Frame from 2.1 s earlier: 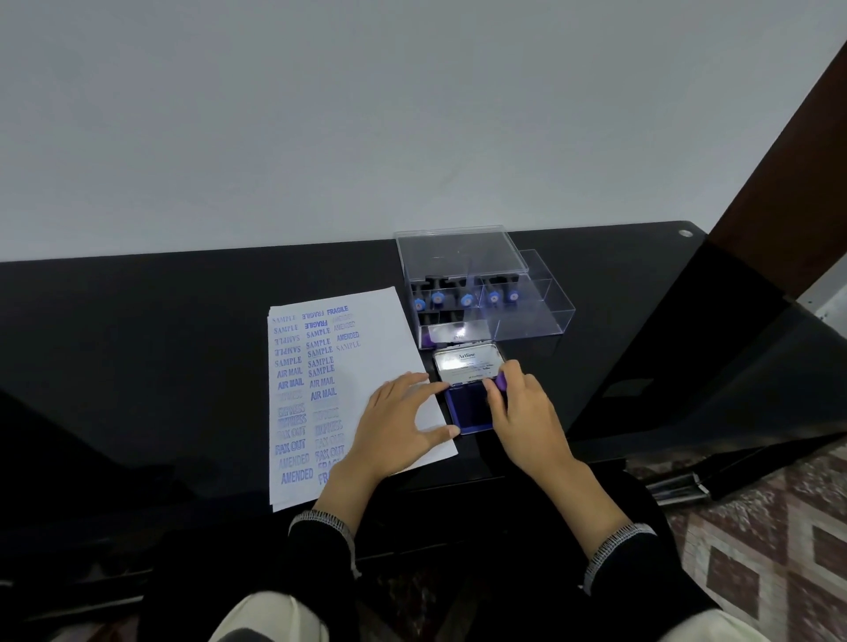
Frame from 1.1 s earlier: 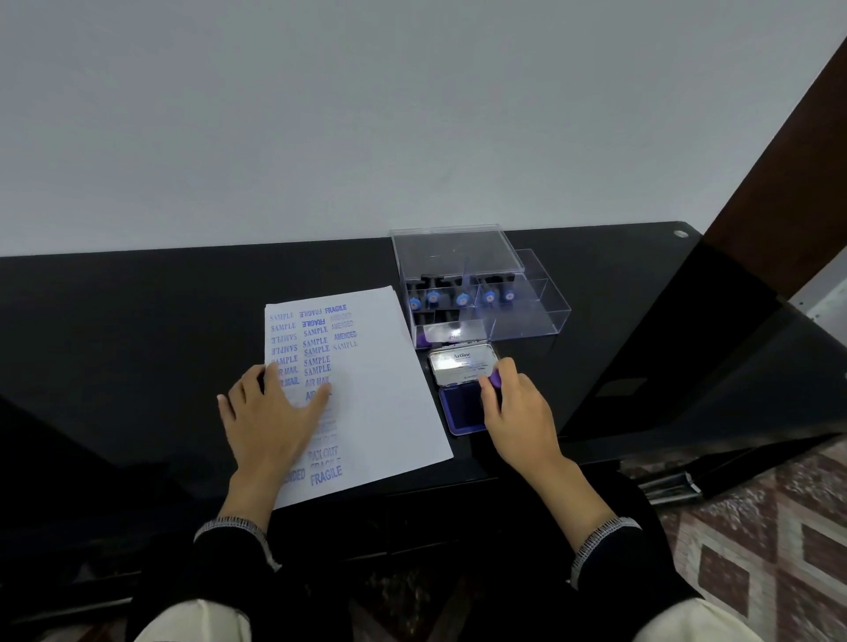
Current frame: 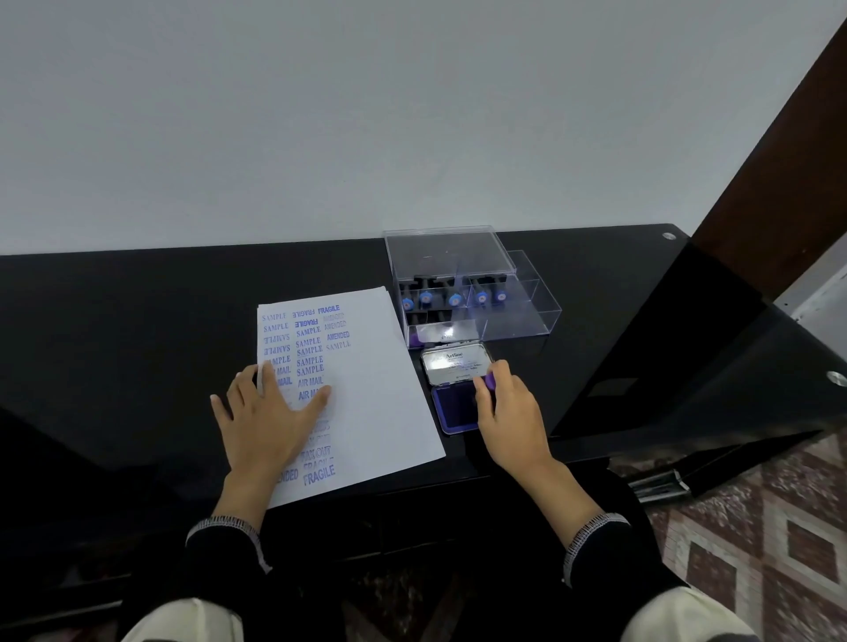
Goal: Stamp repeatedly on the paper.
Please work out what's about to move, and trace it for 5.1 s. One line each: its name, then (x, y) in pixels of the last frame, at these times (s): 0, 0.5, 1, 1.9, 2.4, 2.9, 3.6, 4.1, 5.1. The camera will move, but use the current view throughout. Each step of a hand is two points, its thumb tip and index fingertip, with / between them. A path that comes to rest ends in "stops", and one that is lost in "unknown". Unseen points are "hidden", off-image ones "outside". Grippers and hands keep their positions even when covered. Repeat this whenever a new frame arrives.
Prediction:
purple-handled rubber stamp: (488, 383) (486, 384) (484, 380) (485, 378) (486, 383) (492, 398) (361, 334) (337, 336) (334, 341)
left hand: (324, 386)/(263, 362) (324, 386)/(264, 363) (324, 386)/(264, 364) (324, 385)/(264, 362) (324, 385)/(264, 362) (309, 385)/(273, 367) (312, 385)/(309, 362) (322, 383)/(310, 345) (322, 384)/(314, 352)
right hand: (479, 381)/(486, 388) (479, 383)/(484, 389) (476, 380)/(483, 385) (476, 376)/(483, 381) (478, 380)/(483, 388) (480, 391)/(485, 398) (356, 319)/(360, 330) (325, 327)/(334, 323) (321, 333)/(332, 328)

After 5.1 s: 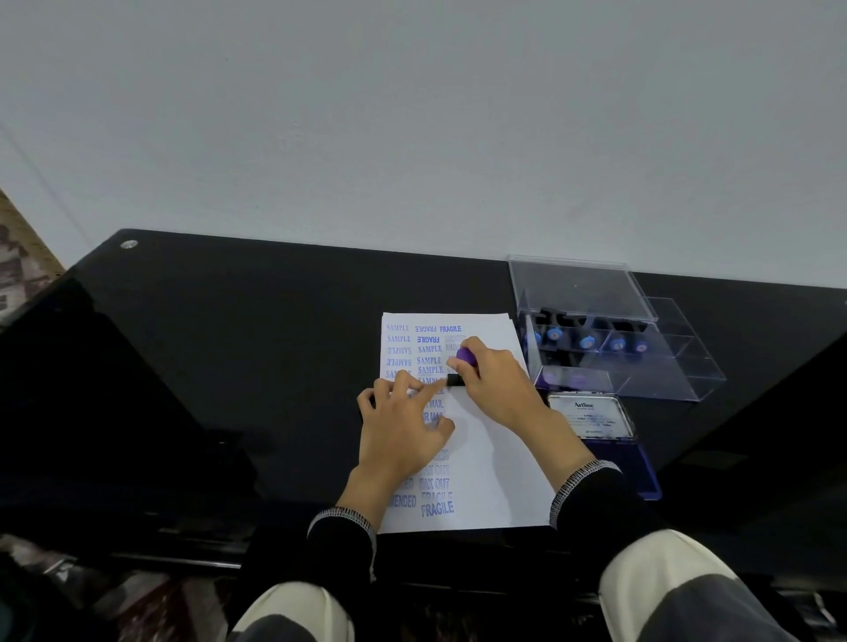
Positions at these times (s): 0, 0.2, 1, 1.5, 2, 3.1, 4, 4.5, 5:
left hand: (445, 410)/(437, 373) (444, 409)/(424, 367) (427, 400)/(396, 358) (425, 400)/(398, 359) (420, 392)/(373, 365) stops

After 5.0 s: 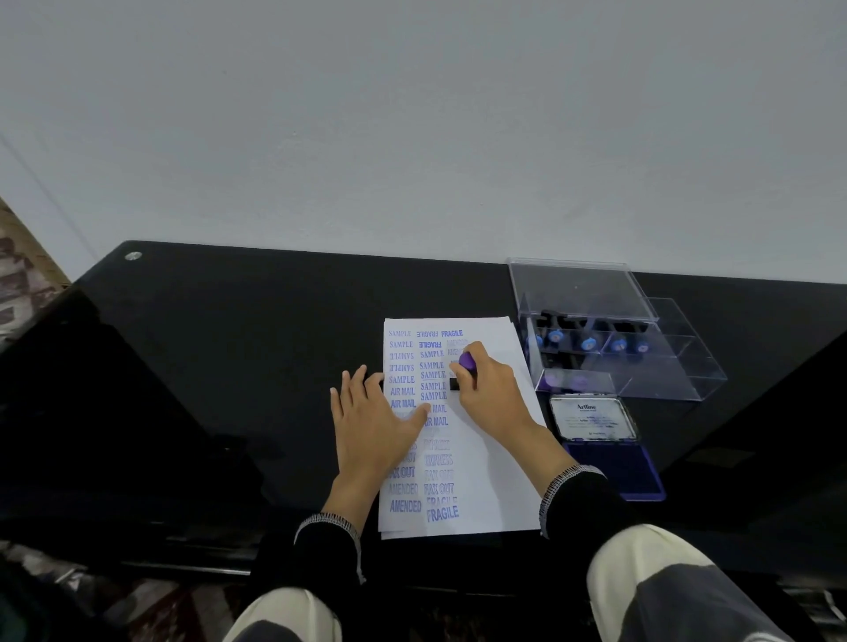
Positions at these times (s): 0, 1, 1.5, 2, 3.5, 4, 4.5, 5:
purple-handled rubber stamp: (463, 369) (462, 372) (465, 370) (510, 356) (640, 361) (621, 339) hidden hidden
left hand: (425, 399)/(376, 369) (425, 399)/(376, 369) (426, 400)/(376, 370) (425, 399)/(378, 371) (471, 395)/(473, 375) (478, 409)/(473, 394) stops
right hand: (455, 365)/(464, 368) (453, 368)/(462, 368) (454, 366)/(462, 367) (519, 341)/(513, 353) (629, 350)/(630, 353) (606, 338)/(624, 335) (595, 348)/(607, 338) (580, 336)/(597, 338)

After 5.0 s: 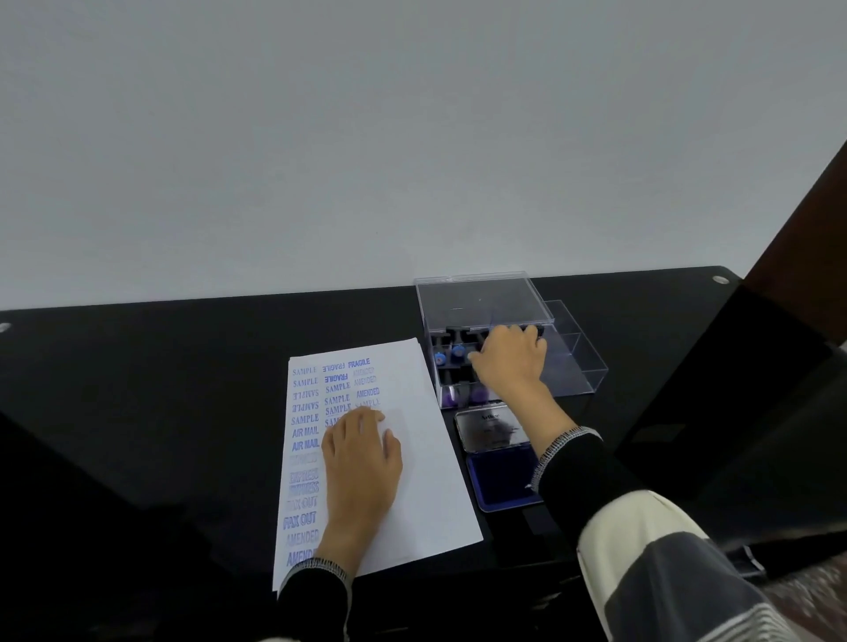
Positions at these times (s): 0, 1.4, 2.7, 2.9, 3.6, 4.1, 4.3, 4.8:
purple-handled rubber stamp: hidden (525, 444) (502, 454) (501, 455) (504, 451) (508, 453) (511, 460) (501, 434)
left hand: (387, 436)/(381, 422) (470, 481)/(464, 445) (366, 434)/(380, 420) (322, 440)/(327, 419) (334, 451)/(322, 416) stops
right hand: (475, 349)/(491, 348) (513, 453)/(521, 456) (504, 460)/(506, 454) (504, 460)/(504, 451) (501, 459)/(507, 455) (506, 463)/(510, 458) (506, 463)/(512, 459) (494, 453)/(503, 448)

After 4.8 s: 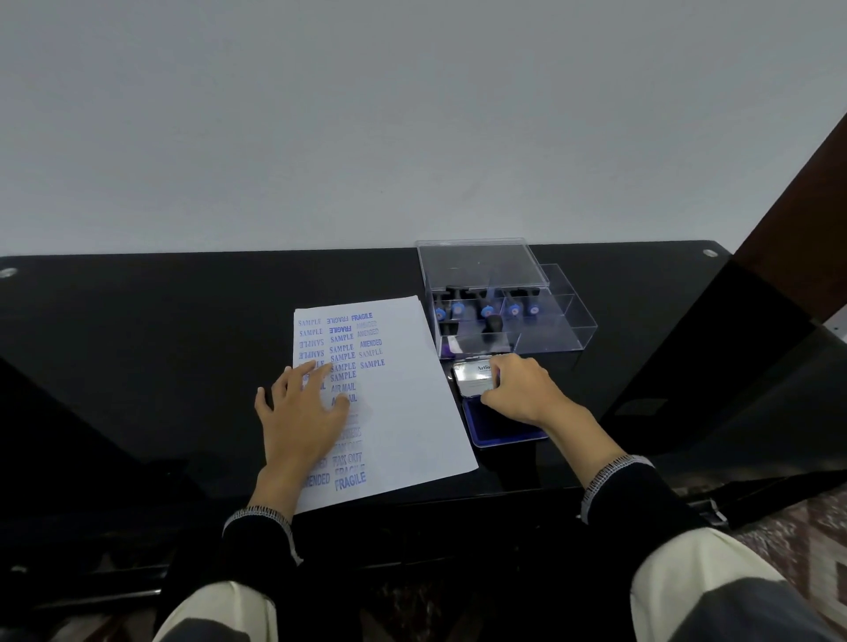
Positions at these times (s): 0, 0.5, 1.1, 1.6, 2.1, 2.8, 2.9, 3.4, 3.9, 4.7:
purple-handled rubber stamp: (496, 379) (504, 396) (510, 385) (502, 389) (502, 389) (503, 388) (505, 387) (505, 383) (387, 347) (369, 357)
left hand: (341, 391)/(326, 362) (341, 392)/(326, 363) (341, 390)/(328, 362) (341, 391)/(327, 362) (341, 390)/(327, 362) (341, 390)/(327, 362) (341, 390)/(326, 363) (341, 393)/(337, 374) (343, 392)/(348, 382) (343, 389)/(353, 370)
right hand: (488, 396)/(497, 391) (498, 403)/(506, 399) (490, 388)/(504, 393) (489, 388)/(502, 391) (490, 389)/(503, 394) (491, 387)/(503, 393) (492, 387)/(503, 392) (496, 379)/(502, 385) (379, 342)/(382, 343) (363, 352)/(366, 352)

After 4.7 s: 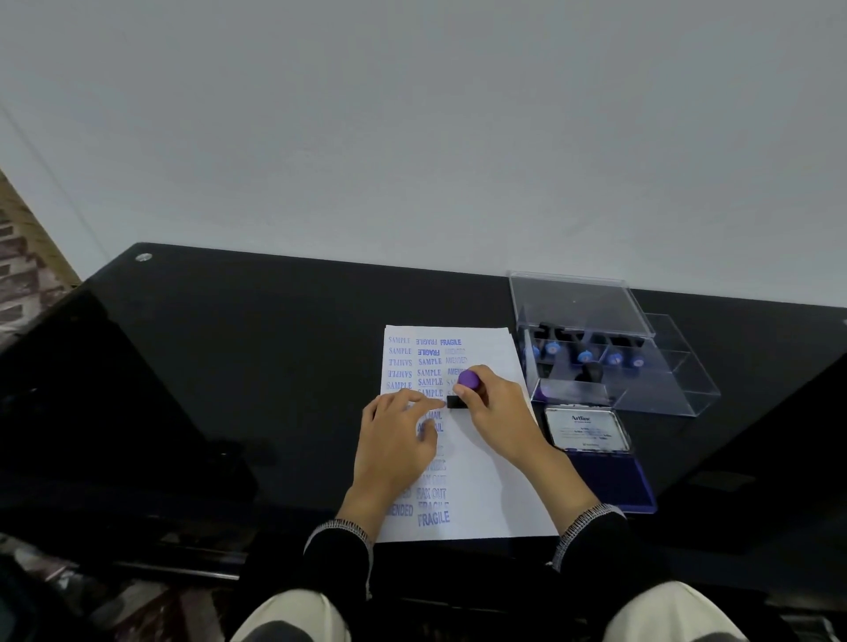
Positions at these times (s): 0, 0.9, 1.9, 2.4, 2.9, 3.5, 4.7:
left hand: (431, 417)/(441, 398) (435, 412)/(414, 382) (439, 409)/(373, 378) stops

